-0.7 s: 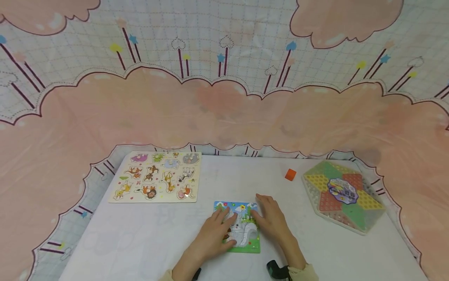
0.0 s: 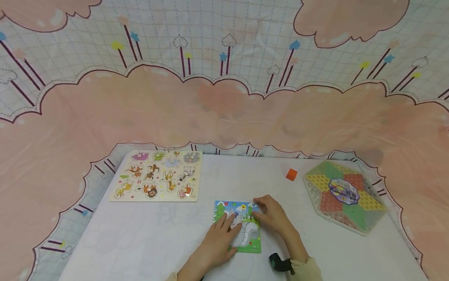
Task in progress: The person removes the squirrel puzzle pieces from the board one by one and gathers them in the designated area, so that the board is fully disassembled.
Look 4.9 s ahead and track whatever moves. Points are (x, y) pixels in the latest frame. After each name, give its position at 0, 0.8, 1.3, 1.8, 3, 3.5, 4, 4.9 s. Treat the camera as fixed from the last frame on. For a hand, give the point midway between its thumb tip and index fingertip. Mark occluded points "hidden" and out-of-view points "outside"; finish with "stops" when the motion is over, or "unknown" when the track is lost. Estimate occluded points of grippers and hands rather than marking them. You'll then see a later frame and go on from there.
jigsaw piece with sun and small tree: (249, 210) (249, 210) (250, 210) (247, 208) (260, 163) stops
right hand: (248, 208) (246, 212) (245, 213) (242, 206) (258, 161) (257, 161) (254, 163) (253, 180)

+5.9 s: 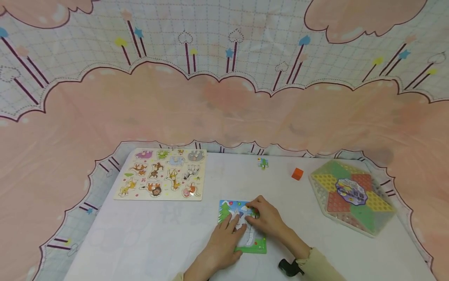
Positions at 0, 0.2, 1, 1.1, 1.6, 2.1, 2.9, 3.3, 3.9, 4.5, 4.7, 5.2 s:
jigsaw piece with blue sky and squirrel ear: (242, 209) (242, 209) (243, 209) (243, 208) (243, 202) (249, 170) (248, 163) stops
right hand: (241, 212) (240, 213) (242, 210) (242, 210) (243, 198) (249, 169) (247, 164) (246, 163) (257, 164) (258, 164) (259, 162) (241, 196)

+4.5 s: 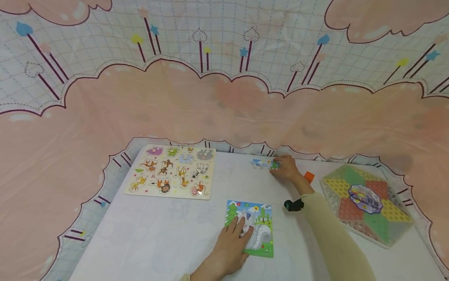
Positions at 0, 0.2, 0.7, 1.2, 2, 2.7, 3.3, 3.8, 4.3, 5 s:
jigsaw piece with large green treetop: (234, 210) (234, 210) (234, 210) (234, 210) (233, 210) (234, 209) (236, 208) (246, 168) (245, 163) (244, 163)
right hand: (267, 166) (268, 163) (250, 197) (238, 211) (229, 205) (229, 201) (234, 205) (241, 164) (242, 158) (242, 158)

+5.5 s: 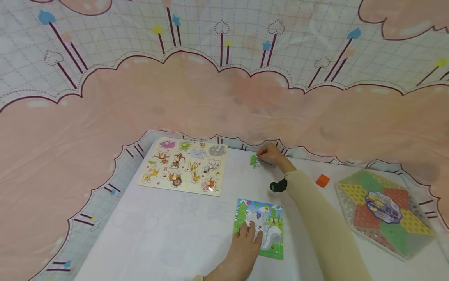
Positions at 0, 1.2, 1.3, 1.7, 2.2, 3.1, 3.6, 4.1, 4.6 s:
right hand: (253, 156) (250, 161) (251, 161) (251, 159) (251, 161) (272, 181) (273, 220) (268, 229) (271, 224)

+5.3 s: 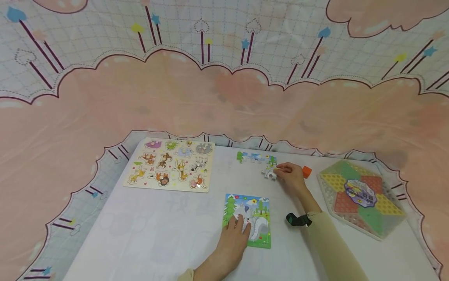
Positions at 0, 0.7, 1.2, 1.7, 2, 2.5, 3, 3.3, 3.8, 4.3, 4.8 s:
right hand: (271, 169) (271, 167) (270, 168) (270, 160) (269, 160) (271, 158) (263, 183) (257, 213) (257, 228) (255, 225) (245, 218)

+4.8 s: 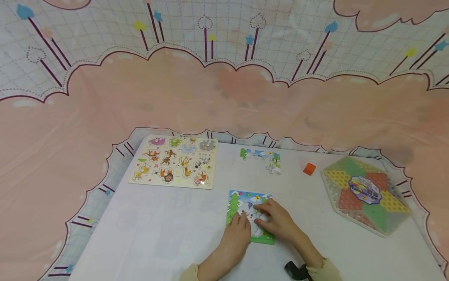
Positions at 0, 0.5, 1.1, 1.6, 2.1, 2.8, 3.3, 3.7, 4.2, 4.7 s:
jigsaw piece with gray squirrel face: (252, 214) (252, 214) (251, 213) (252, 211) (250, 210) (254, 208) (260, 174) (259, 168) stops
left hand: (244, 230) (242, 238) (240, 245) stops
right hand: (249, 215) (247, 211) (246, 212) (245, 210) (245, 209) (249, 198) (257, 166) (256, 163) stops

